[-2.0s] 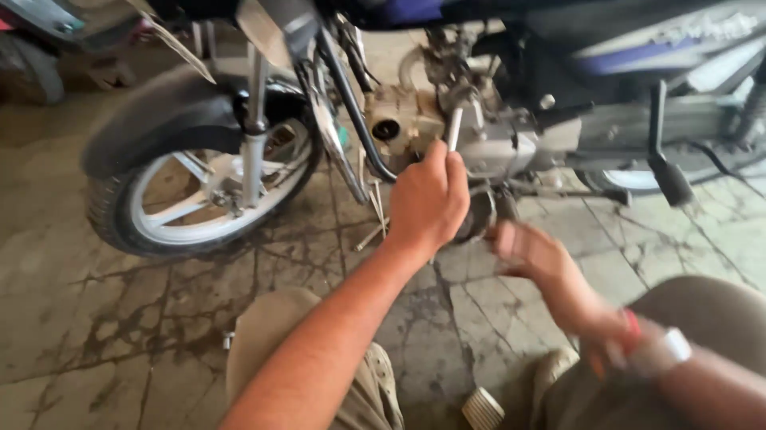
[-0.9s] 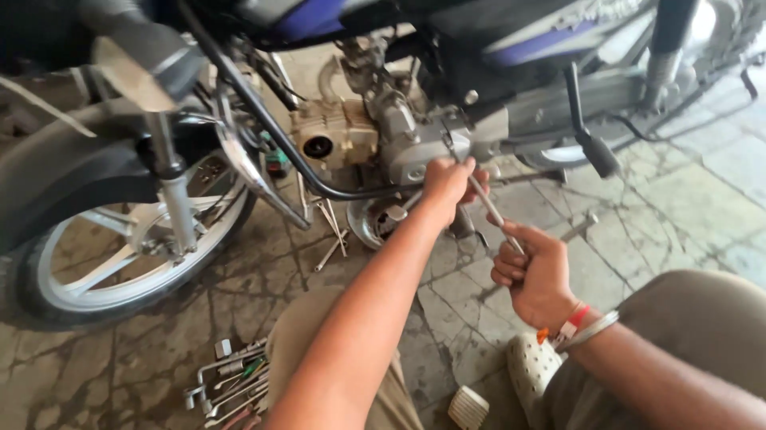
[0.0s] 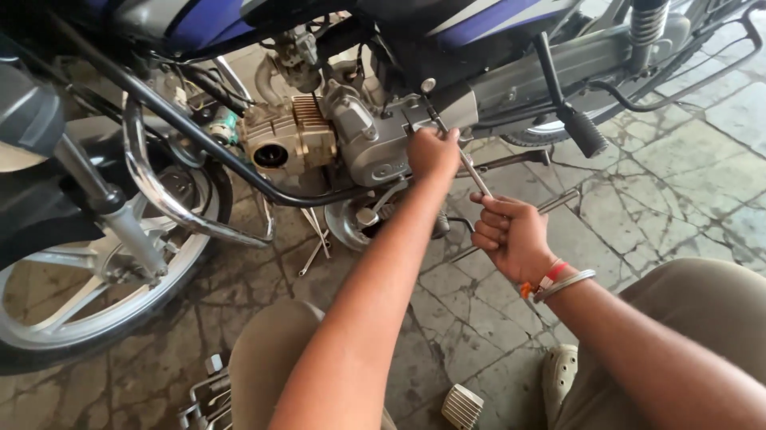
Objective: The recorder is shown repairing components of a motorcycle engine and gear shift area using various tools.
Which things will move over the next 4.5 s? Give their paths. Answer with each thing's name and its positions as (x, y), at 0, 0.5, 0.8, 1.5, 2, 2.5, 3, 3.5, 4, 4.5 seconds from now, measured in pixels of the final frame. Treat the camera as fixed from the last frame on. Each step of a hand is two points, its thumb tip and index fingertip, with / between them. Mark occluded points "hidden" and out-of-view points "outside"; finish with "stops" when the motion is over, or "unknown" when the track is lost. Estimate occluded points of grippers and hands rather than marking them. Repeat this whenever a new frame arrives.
steel T-handle socket wrench: (476, 178) (463, 168) (460, 170) (479, 172) (472, 177) (474, 180) (481, 179) (483, 180) (483, 183) (486, 189)
left hand: (459, 125)/(451, 135) (569, 199)/(541, 202) (565, 201)/(538, 218) (477, 165)/(474, 184) (468, 163)/(479, 175) (467, 161)/(483, 170) (471, 156)/(490, 163) (467, 152)/(486, 157) (464, 151)/(482, 155) (465, 153)/(478, 156)
right hand: (490, 198)/(479, 197) (494, 203)/(478, 192) (489, 204)/(480, 193) (492, 216)/(498, 190) (507, 281)/(492, 231) (507, 278)/(500, 271) (512, 267)/(503, 256) (522, 250)/(529, 228) (512, 260)/(501, 222) (505, 261)/(501, 237)

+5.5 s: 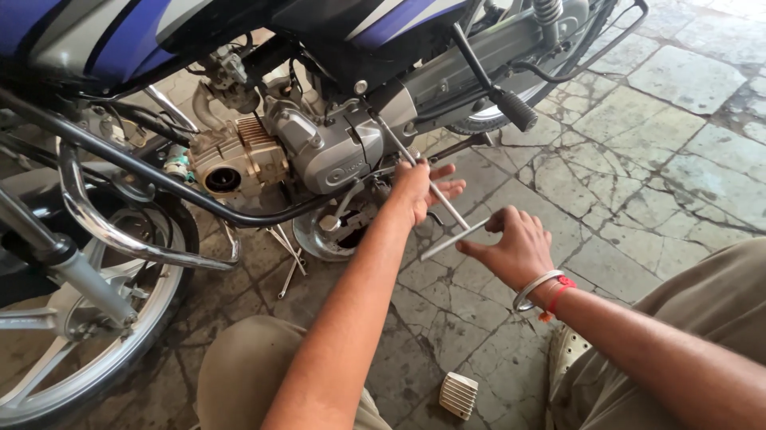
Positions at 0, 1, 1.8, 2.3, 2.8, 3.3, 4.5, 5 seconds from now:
steel T-handle socket wrench: (438, 195) (447, 225) (439, 226) (434, 220) (439, 217) (441, 216) (427, 211) (422, 203)
left hand: (424, 159)/(432, 163) (439, 202)/(441, 202) (428, 196)/(427, 194) (423, 200)/(424, 199) (425, 194)/(430, 199) (430, 198)/(432, 200) (633, 177)/(613, 137) (520, 207)/(496, 179)
right hand: (460, 247)/(495, 230) (465, 233)/(459, 246) (451, 225)/(443, 237) (452, 224)/(444, 232) (456, 220)/(449, 226) (458, 217)/(452, 228) (437, 225)/(436, 231) (471, 215)/(444, 214)

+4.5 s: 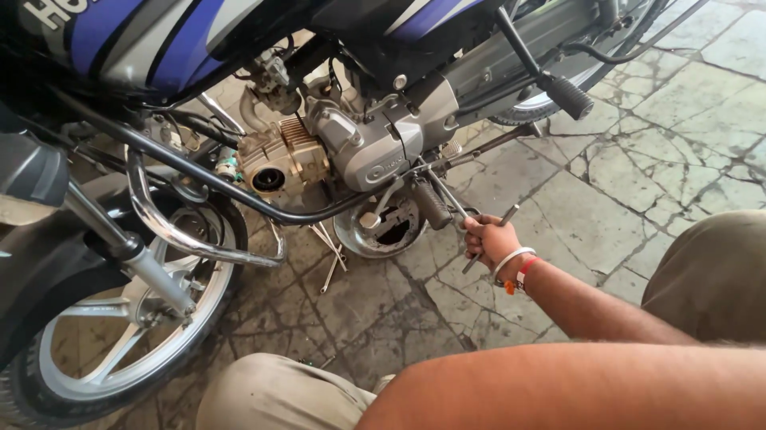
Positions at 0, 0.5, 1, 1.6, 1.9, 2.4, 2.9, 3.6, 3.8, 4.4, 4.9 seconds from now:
steel T-handle socket wrench: (456, 204) (450, 195) (452, 197) (450, 205) (463, 204) (475, 196) (464, 194) stops
left hand: (674, 164)/(653, 121) (550, 198)/(525, 169) (483, 218)/(485, 215) (469, 239)/(484, 249) (476, 248)/(497, 229) (455, 238)/(464, 251) (406, 175)/(398, 182) (415, 144)/(390, 105) stops
right hand: (466, 218)/(465, 224) (503, 207)/(474, 206) (468, 246)/(470, 234) (465, 240)/(470, 230) (449, 224)/(459, 228) (462, 214)/(457, 223) (452, 212)/(450, 219) (455, 218)/(452, 221) (444, 221)/(453, 226) (452, 224)/(453, 227) (450, 225)/(457, 230)

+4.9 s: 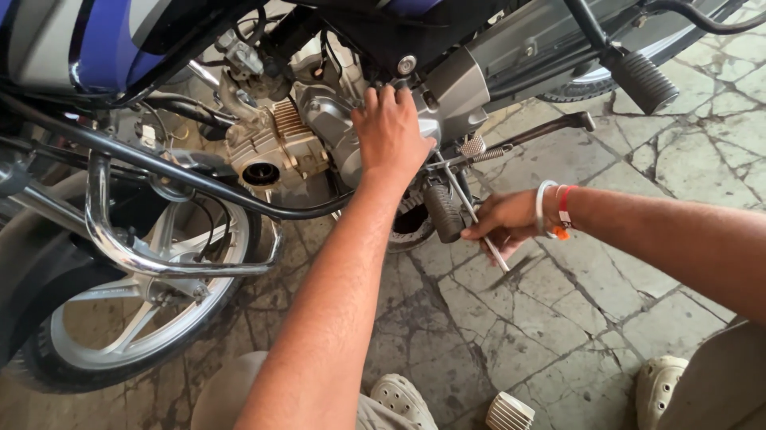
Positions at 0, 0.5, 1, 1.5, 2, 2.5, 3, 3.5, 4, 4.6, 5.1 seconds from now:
steel T-handle socket wrench: (478, 223) (477, 226) (475, 232) (479, 233) (499, 247) (542, 328) (551, 344) stops
silver engine sprocket cover: (450, 96) (450, 98) (451, 98) (451, 102) (482, 100) (504, 94) (498, 80) (490, 68) (491, 131) (503, 155) (511, 139)
left hand: (430, 143)/(402, 96) (430, 141)/(404, 99) (426, 138)/(402, 92) (428, 138)/(403, 95) (444, 119)/(445, 97) (471, 97)/(475, 74) (460, 75)/(464, 37) (479, 86)/(436, 27) (446, 151)/(415, 132) (459, 157)/(457, 153) (352, 262)/(359, 260)
right hand: (469, 238)/(478, 242) (468, 243)/(477, 246) (471, 249)/(477, 251) (468, 245)/(474, 250) (505, 272)/(504, 270) (557, 359)/(553, 363) (524, 218)/(528, 214) (533, 33)/(536, 28) (519, 99)/(519, 91) (524, 136)/(527, 116) (563, 98)/(562, 88)

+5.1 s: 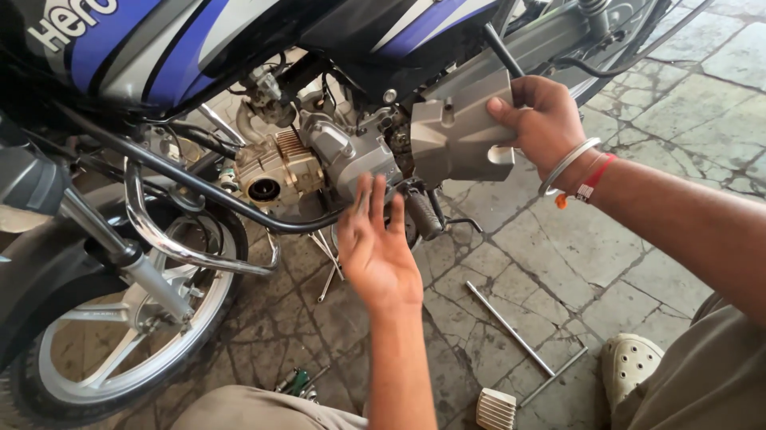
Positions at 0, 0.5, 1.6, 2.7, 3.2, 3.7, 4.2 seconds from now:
silver engine sprocket cover: (462, 140) (442, 155) (394, 179) (508, 135) (563, 182) (591, 207) (604, 215)
left hand: (355, 216)/(360, 213) (425, 211)/(423, 207) (394, 209)/(405, 198) (356, 223)/(356, 220) (416, 203)/(411, 221) (564, 193)/(572, 192) (577, 198)/(576, 187)
right hand: (491, 102)/(490, 99) (464, 123)/(465, 120) (424, 191)/(438, 167) (533, 171)/(554, 150) (691, 257)/(708, 254) (585, 260)/(585, 252) (588, 265)/(583, 256)

